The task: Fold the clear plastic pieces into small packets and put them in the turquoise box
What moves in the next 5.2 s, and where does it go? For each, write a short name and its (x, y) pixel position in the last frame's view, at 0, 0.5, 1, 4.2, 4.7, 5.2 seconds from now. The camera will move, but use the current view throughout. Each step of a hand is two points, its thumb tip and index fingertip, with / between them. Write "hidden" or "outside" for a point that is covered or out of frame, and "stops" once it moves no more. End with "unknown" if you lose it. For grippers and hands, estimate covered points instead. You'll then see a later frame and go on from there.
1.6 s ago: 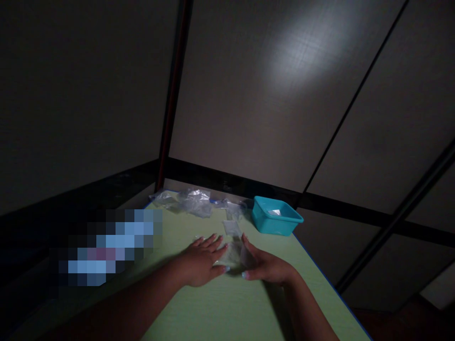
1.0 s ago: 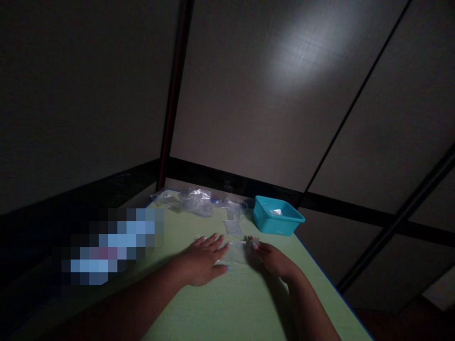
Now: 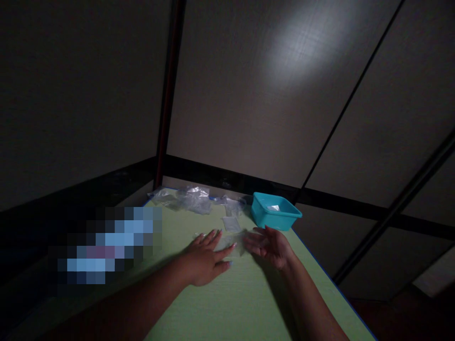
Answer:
left hand: (231, 265)/(235, 246) (231, 265)/(233, 244) (231, 265)/(234, 245) (229, 260)/(233, 238) (230, 272)/(235, 245) (233, 283)/(238, 248)
right hand: (262, 227)/(255, 227) (255, 228)/(247, 221) (244, 246)/(241, 235) (253, 230)/(251, 229) (257, 228)/(252, 228) (260, 225)/(255, 224)

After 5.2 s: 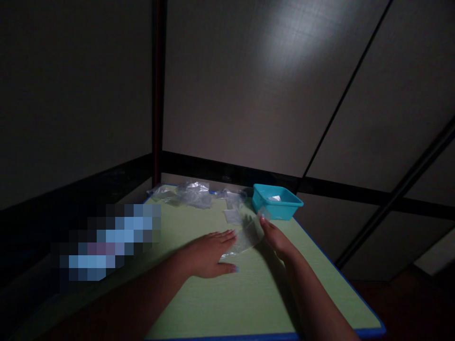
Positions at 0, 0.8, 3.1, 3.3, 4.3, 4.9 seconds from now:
clear plastic sheet: (240, 241) (243, 238) (233, 231) (231, 232) (228, 239) (228, 238)
left hand: (236, 273)/(240, 239) (238, 278)/(246, 246) (239, 278)/(239, 251) stops
right hand: (261, 216)/(256, 215) (258, 216)/(250, 216) (238, 236)/(231, 215) (240, 238)/(231, 216) (238, 243)/(229, 218) (242, 246)/(234, 218)

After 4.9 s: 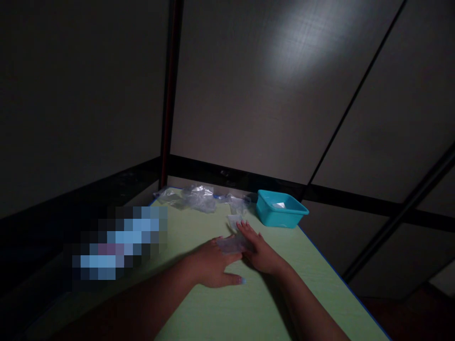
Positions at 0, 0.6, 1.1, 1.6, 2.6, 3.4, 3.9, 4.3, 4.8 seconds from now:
left hand: (242, 286)/(246, 260) (240, 278)/(247, 253) (239, 276)/(247, 252) (239, 272)/(245, 251) (223, 219)/(229, 228) (223, 220)/(228, 229) (224, 219)/(229, 223) (225, 219)/(235, 221) (230, 224)/(243, 224)
right hand: (246, 253)/(238, 224) (253, 251)/(241, 225) (252, 251)/(243, 224) (252, 249)/(242, 225) (245, 251)/(240, 226) (243, 244)/(233, 232) (242, 243)/(234, 229) (244, 245)/(234, 228) (247, 237)/(241, 222)

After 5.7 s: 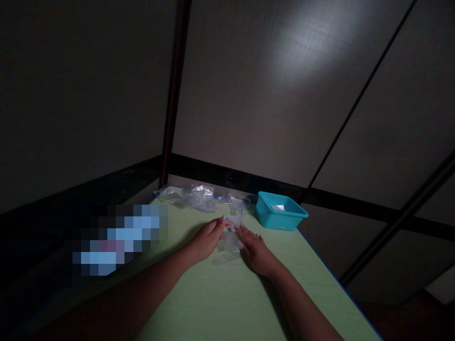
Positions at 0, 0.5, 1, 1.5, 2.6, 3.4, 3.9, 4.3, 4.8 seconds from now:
left hand: (226, 218)/(233, 224) (227, 218)/(231, 226) (230, 221)/(239, 227) (227, 218)/(234, 225) (223, 217)/(224, 231) (223, 218)/(223, 228) (224, 226)/(218, 238) (223, 233)/(215, 241) (227, 254)/(227, 224)

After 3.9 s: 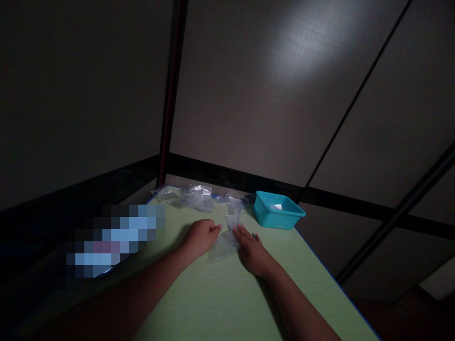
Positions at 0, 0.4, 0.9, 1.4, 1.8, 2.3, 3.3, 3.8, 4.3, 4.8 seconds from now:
left hand: (222, 225)/(216, 238) (220, 233)/(212, 241) (225, 253)/(225, 224) (225, 259)/(226, 233) unknown
right hand: (244, 251)/(234, 228) (242, 250)/(232, 227) (242, 251)/(230, 229) (243, 254)/(228, 232) (238, 249)/(229, 230) (230, 252)/(224, 233) (229, 273)/(227, 240) (236, 247)/(231, 232) unknown

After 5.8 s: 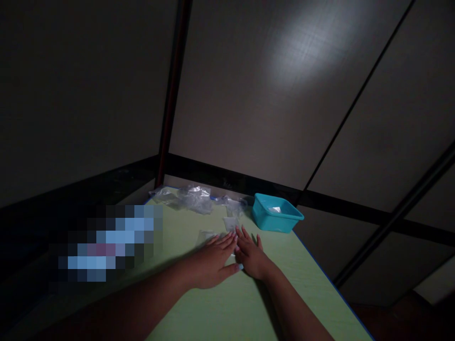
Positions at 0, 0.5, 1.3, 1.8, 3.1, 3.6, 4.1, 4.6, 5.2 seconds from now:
left hand: (241, 268)/(242, 241) (243, 269)/(239, 238) (238, 263)/(230, 242) (222, 252)/(215, 233) (219, 247)/(213, 233) (234, 261)/(234, 237) (226, 253)/(218, 236) (243, 271)/(241, 244) (223, 256)/(219, 237)

